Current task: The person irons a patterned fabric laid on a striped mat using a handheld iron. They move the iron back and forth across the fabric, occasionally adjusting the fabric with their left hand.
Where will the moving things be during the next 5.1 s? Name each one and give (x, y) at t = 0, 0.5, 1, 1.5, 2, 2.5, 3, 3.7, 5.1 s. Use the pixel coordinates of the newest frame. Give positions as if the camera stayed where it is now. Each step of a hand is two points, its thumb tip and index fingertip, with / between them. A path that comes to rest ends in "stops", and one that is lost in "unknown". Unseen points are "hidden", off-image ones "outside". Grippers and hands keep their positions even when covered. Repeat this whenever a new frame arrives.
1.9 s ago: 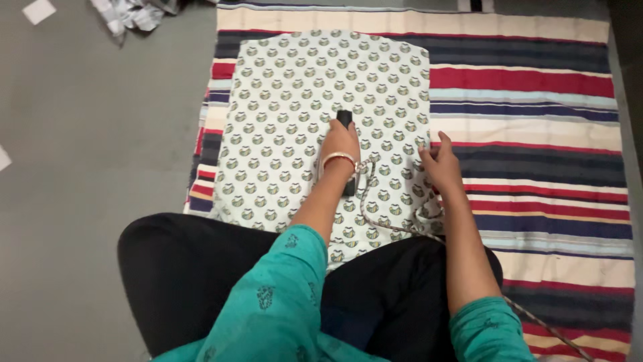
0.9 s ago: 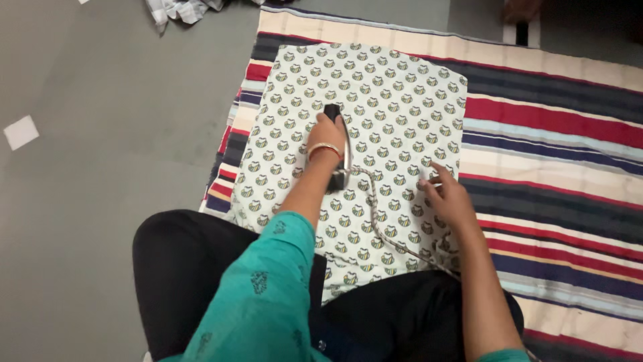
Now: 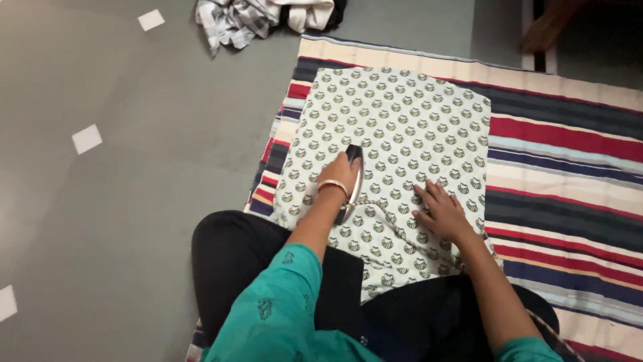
black and silver corded iron: (346, 184) (356, 192) (338, 145) (301, 169) (309, 201) (347, 189) (361, 138) (332, 102) (331, 206)
left hand: (358, 159)/(344, 163) (370, 167)/(356, 172) (343, 117)/(333, 126) (303, 141)/(293, 150) (318, 175)/(306, 181) (361, 167)/(346, 169) (374, 115)/(358, 118) (335, 72)/(324, 82) (336, 180)/(330, 190)
right hand: (415, 214)/(417, 187) (408, 187)/(420, 168) (418, 183)/(434, 170) (401, 190)/(423, 173) (395, 198)/(422, 179) (401, 179)/(415, 167) (403, 158)/(406, 145) (401, 154)/(403, 144) (366, 225)/(369, 216)

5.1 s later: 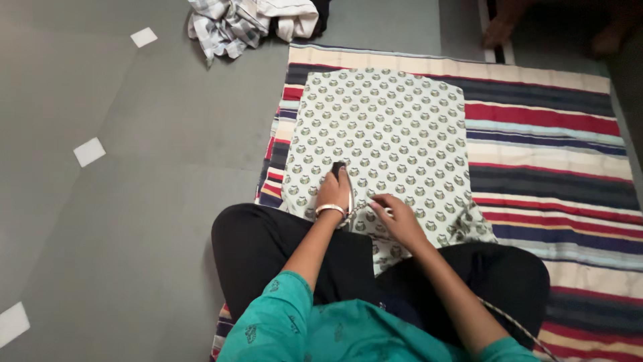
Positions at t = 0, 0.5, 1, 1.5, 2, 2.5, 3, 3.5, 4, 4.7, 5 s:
black and silver corded iron: (339, 195) (357, 207) (395, 159) (397, 193) (393, 127) (421, 106) (461, 131) (436, 173) (408, 176) (406, 121) (390, 131)
left hand: (342, 171)/(336, 181) (339, 180)/(340, 179) (368, 202)/(349, 187) (362, 192)/(346, 171) (359, 192)/(344, 170) (354, 192)/(341, 171) (355, 191)/(342, 170) (356, 192)/(342, 171) (359, 192)/(343, 174) (361, 191)/(348, 166) (362, 190)/(349, 164)
right hand: (374, 207)/(375, 200) (350, 213)/(366, 207) (410, 158)/(412, 151) (398, 181)/(411, 186) (394, 111)/(404, 115) (425, 87)/(436, 91) (469, 110)/(483, 116) (440, 154)/(450, 162) (405, 160)/(420, 172) (404, 99)/(417, 111) (386, 112)/(400, 121)

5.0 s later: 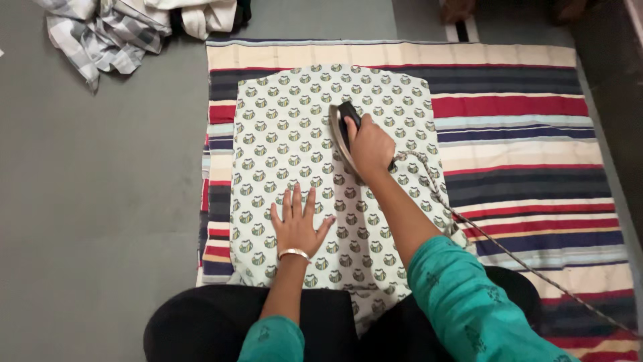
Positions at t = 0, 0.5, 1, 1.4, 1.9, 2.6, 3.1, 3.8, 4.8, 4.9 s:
black and silver corded iron: (355, 142) (355, 210) (370, 230) (376, 171) (399, 111) (397, 177) (371, 238) (326, 184) (288, 172) (287, 188)
left hand: (332, 218)/(312, 188) (321, 208)/(299, 182) (302, 178)/(297, 168) (340, 194)/(316, 168) (338, 192)/(313, 163) (331, 191)/(321, 164) (316, 183)/(296, 166) (262, 151)/(259, 145) (245, 141)/(244, 134) (245, 142)/(243, 136)
right hand: (348, 119)/(364, 128) (349, 198)/(368, 201) (365, 231)/(386, 221) (374, 159)/(394, 160) (398, 88)/(418, 96) (396, 164)/(415, 168) (365, 235)/(386, 229) (324, 175)/(346, 174) (279, 161)/(301, 161) (280, 179)/(302, 178)

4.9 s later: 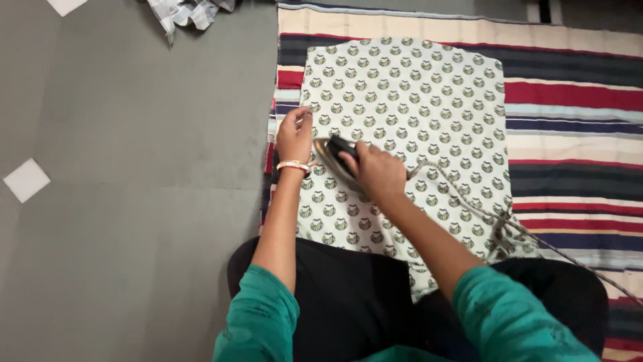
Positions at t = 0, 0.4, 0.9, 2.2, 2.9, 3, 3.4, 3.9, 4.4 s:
black and silver corded iron: (349, 166) (343, 221) (343, 157) (356, 98) (392, 160) (397, 144) (398, 80) (415, 57) (430, 90)
left hand: (309, 115)/(307, 109) (297, 113)/(295, 109) (282, 107)/(284, 105) (314, 106)/(313, 102) (319, 117)/(318, 121) (326, 117)/(320, 119) (343, 133)/(326, 120) (347, 137)/(327, 116) (352, 143)/(331, 118)
right hand: (343, 155)/(364, 157) (334, 223)/(356, 216) (335, 153)/(357, 145) (353, 85)/(371, 85) (396, 150)/(415, 152) (398, 134)/(418, 137) (401, 59)/(420, 64) (420, 34)/(438, 39) (436, 69)/(455, 74)

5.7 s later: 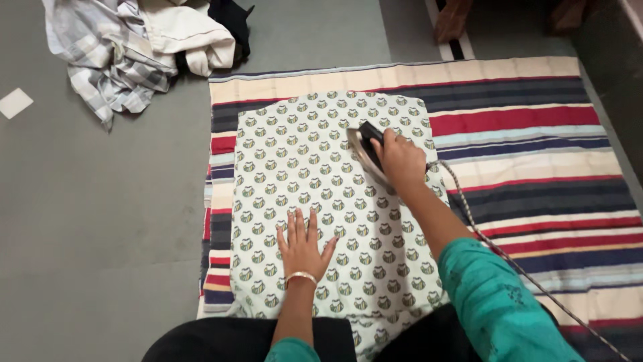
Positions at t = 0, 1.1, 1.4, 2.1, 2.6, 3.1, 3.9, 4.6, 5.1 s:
black and silver corded iron: (374, 157) (419, 163) (404, 216) (383, 213) (378, 141) (351, 153) (365, 266) (373, 171) (397, 127)
left hand: (334, 239)/(310, 211) (334, 238)/(312, 211) (324, 230)/(308, 210) (320, 235)/(293, 217) (321, 235)/(294, 214) (323, 234)/(295, 213) (310, 232)/(291, 213) (323, 236)/(294, 214) (322, 235)/(294, 213)
right hand: (373, 141)/(391, 143) (418, 148)/(435, 151) (402, 206)/(419, 206) (381, 204)/(400, 199) (374, 124)/(392, 123) (347, 137)/(363, 138) (363, 270)/(379, 259) (370, 160)/(389, 157) (394, 107)/(412, 106)

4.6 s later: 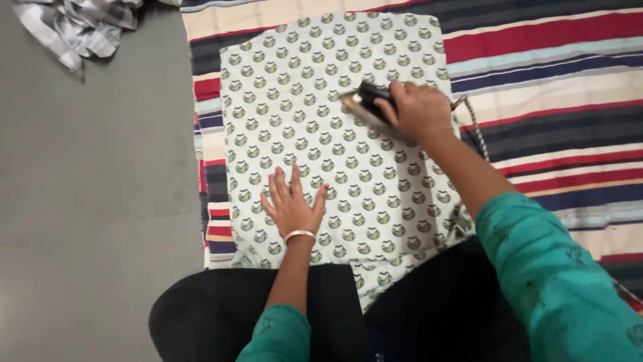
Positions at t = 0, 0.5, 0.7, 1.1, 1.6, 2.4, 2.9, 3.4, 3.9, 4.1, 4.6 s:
black and silver corded iron: (381, 113) (411, 57) (422, 67) (427, 128) (411, 196) (358, 149) (332, 105) (324, 165) (329, 216) (321, 209) (275, 157)
left hand: (325, 188)/(293, 165) (324, 187)/(293, 165) (324, 187)/(293, 165) (324, 186)/(294, 167) (323, 186)/(293, 167) (322, 190)/(294, 170) (321, 191)/(292, 170) (311, 201)/(283, 173) (258, 147)/(251, 144) (257, 128)/(263, 127) (211, 127)/(229, 130)
right hand: (378, 100)/(400, 96) (408, 29)/(430, 28) (422, 42)/(442, 40) (430, 113)/(449, 114) (403, 188)/(427, 194) (348, 137)/(371, 138) (316, 77)/(340, 83) (306, 148)/(330, 148) (312, 210)/(334, 201) (305, 204)/(330, 197) (259, 146)/(286, 144)

